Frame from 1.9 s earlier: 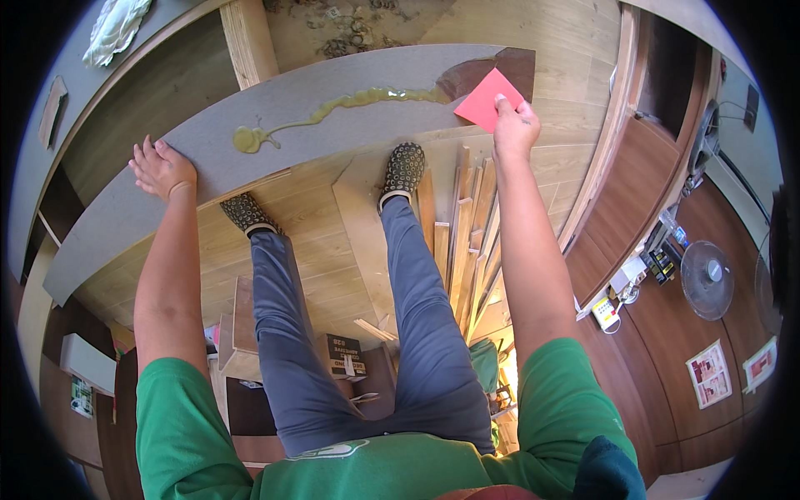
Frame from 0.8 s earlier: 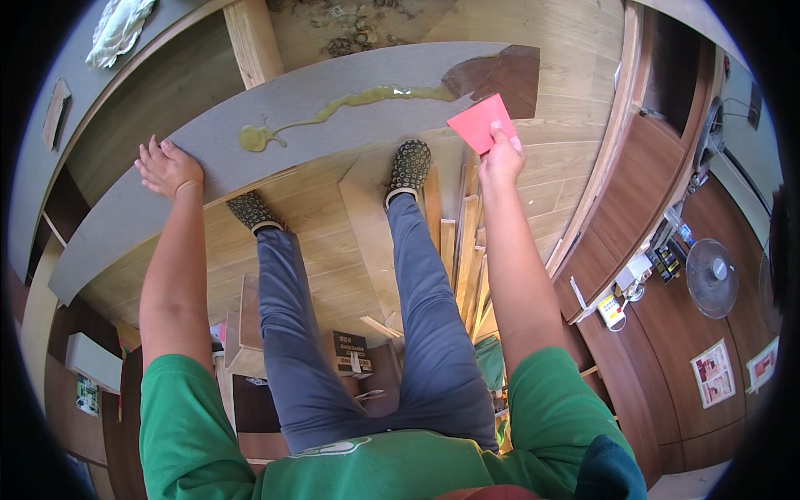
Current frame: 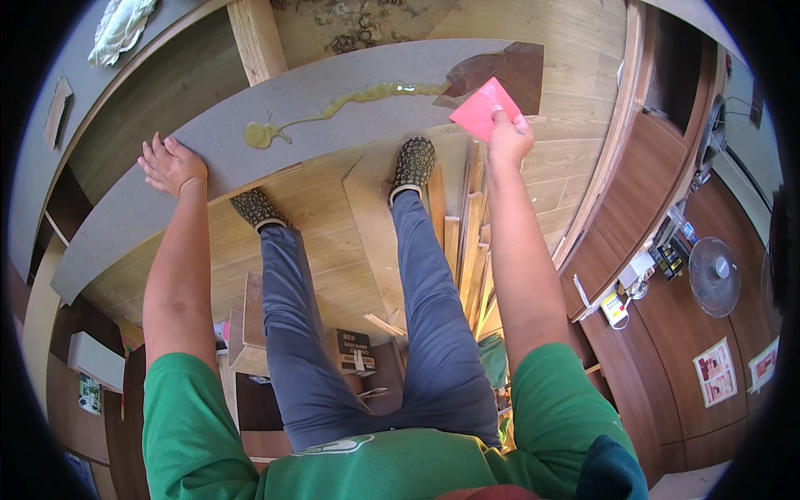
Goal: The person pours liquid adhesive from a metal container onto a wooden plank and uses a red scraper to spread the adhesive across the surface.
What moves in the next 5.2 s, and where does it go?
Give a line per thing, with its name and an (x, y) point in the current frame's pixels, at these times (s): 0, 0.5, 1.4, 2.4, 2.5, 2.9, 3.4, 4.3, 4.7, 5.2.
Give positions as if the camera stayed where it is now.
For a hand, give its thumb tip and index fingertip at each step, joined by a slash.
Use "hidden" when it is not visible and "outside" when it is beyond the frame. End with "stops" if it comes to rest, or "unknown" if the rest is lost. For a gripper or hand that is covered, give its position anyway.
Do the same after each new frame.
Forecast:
red plastic scraper: (485, 109) (505, 153) (475, 153) (509, 61) (516, 45) (495, 88) (465, 88) (462, 87) (440, 21) (449, 92)
right hand: (496, 107)/(496, 106) (518, 150)/(519, 146) (490, 152)/(491, 147) (530, 58)/(524, 53) (535, 42)/(529, 36) (522, 90)/(512, 81) (491, 90)/(480, 82) (490, 90)/(474, 81) (465, 21)/(453, 16) (480, 95)/(464, 86)

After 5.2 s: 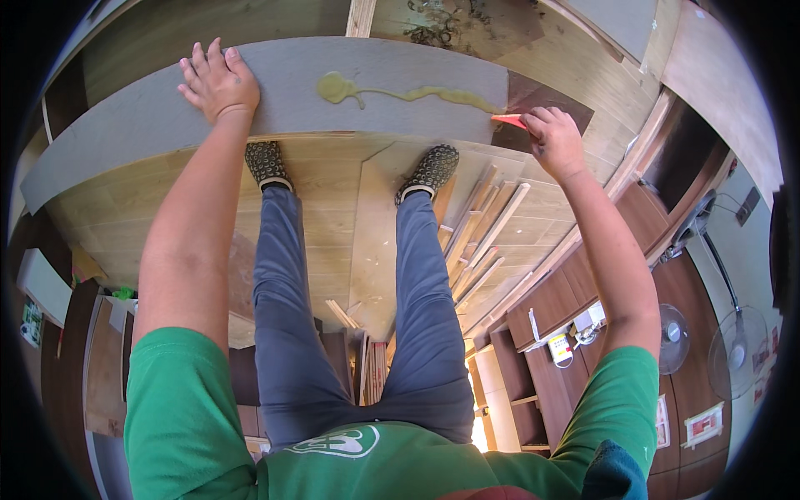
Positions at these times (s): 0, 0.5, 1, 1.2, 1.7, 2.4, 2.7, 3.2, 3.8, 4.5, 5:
red plastic scraper: (510, 120) (483, 65) (491, 111) (479, 104) (406, 34) (470, 131) (492, 139) (483, 169) (396, 135) (559, 144) (535, 114)
right hand: (534, 133)/(526, 121) (509, 74)/(499, 62) (519, 126)/(505, 110) (506, 112)/(496, 101) (440, 43)/(429, 35) (487, 152)/(483, 132) (507, 141)/(505, 136) (495, 174)/(496, 167) (409, 143)/(405, 142) (558, 166)/(561, 158) (534, 128)/(535, 117)

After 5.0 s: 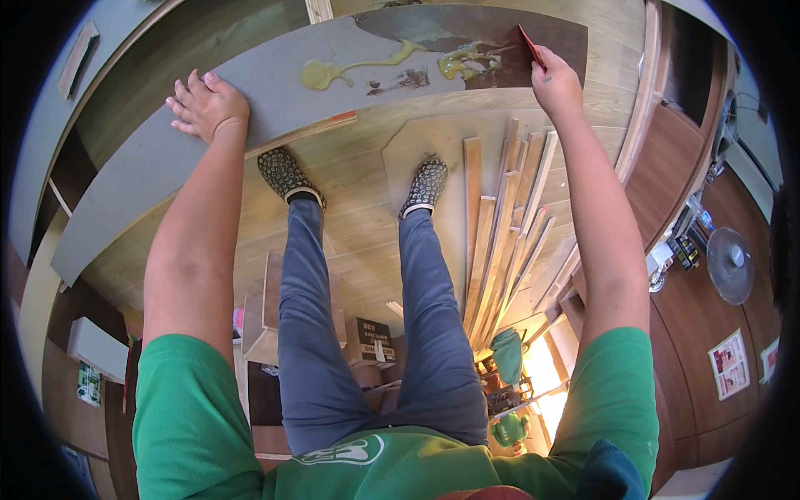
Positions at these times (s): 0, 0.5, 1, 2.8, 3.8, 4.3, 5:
red plastic scraper: (531, 46) (500, 66) (513, 62) (429, 61) (385, 78) (367, 116) (306, 114)
right hand: (536, 60)/(533, 50) (514, 82)/(506, 68) (521, 76)/(518, 64) (435, 80)/(434, 63) (394, 96)/(391, 82) (371, 145)/(363, 113) (311, 149)/(298, 114)

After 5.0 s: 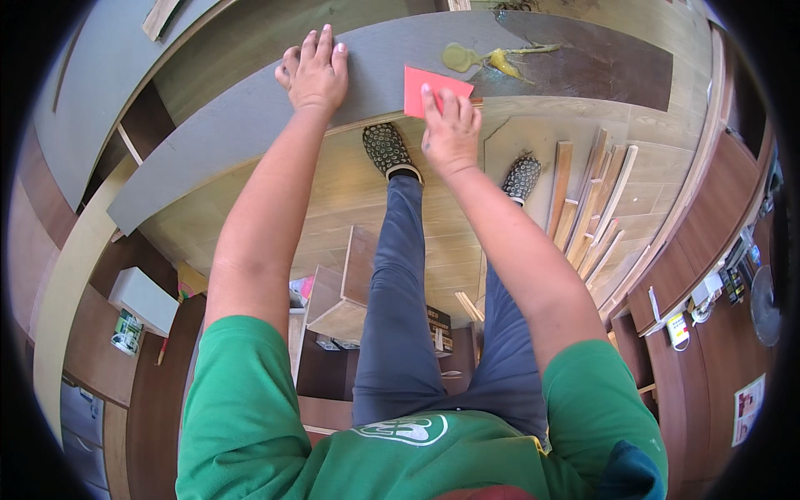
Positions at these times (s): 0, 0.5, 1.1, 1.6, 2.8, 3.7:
red plastic scraper: (432, 94) (538, 109) (573, 61) (583, 72) (483, 56) (386, 88)
left hand: (341, 47)/(325, 29) (368, 49)/(352, 34) (353, 50)/(331, 35) (363, 51)/(341, 36) (362, 49)/(345, 42) (337, 85)/(321, 40)
right hand: (433, 128)/(426, 93) (539, 124)/(535, 118) (570, 70)/(568, 62) (580, 74)/(573, 68) (496, 89)/(479, 50) (393, 118)/(380, 86)

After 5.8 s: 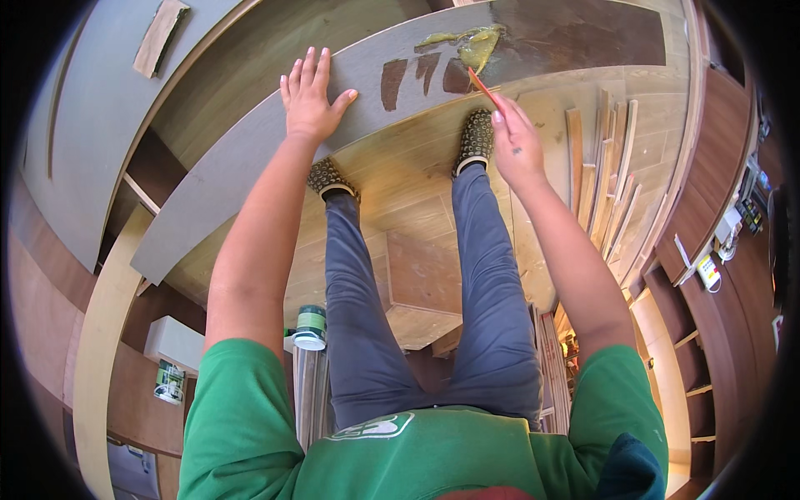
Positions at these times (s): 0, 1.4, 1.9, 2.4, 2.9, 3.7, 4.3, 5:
red plastic scraper: (486, 91) (530, 54) (498, 14) (522, 33) (498, 39) (477, 57) (408, 38) (367, 109)
left hand: (353, 91)/(325, 50) (305, 117)/(269, 88) (306, 118)/(273, 89) (303, 117)/(273, 89) (287, 124)/(251, 102) (290, 121)/(253, 99) (293, 118)/(257, 98) (297, 120)/(261, 92)
right hand: (493, 119)/(492, 93) (531, 56)/(523, 56) (500, 4)/(495, 7) (526, 27)/(522, 28) (498, 34)/(494, 37) (482, 57)/(476, 59) (406, 35)/(405, 41) (376, 139)/(359, 109)

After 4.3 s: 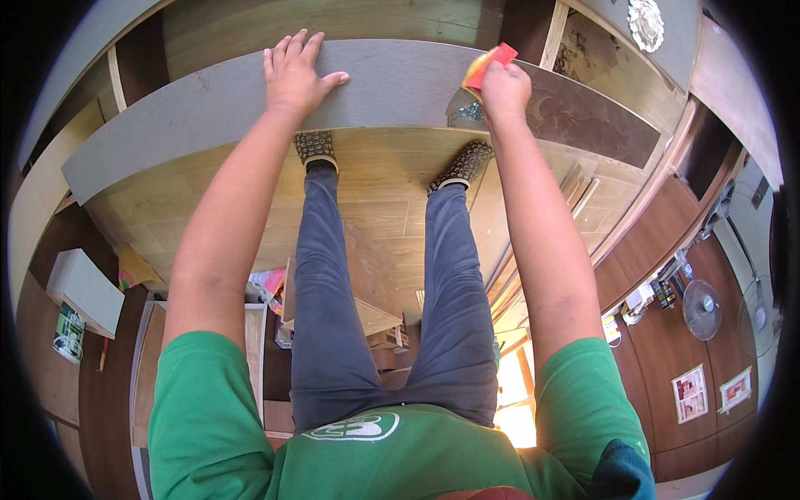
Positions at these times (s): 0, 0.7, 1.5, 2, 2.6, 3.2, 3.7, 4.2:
red plastic scraper: (490, 66) (420, 103) (573, 127) (477, 116) (478, 94) (421, 103) (413, 129) (407, 130)
right hand: (492, 64)/(483, 66) (411, 133)/(416, 100) (570, 132)/(568, 121) (476, 135)/(478, 118) (485, 112)/(489, 99) (425, 129)/(429, 104) (409, 150)/(413, 129) (414, 153)/(420, 129)

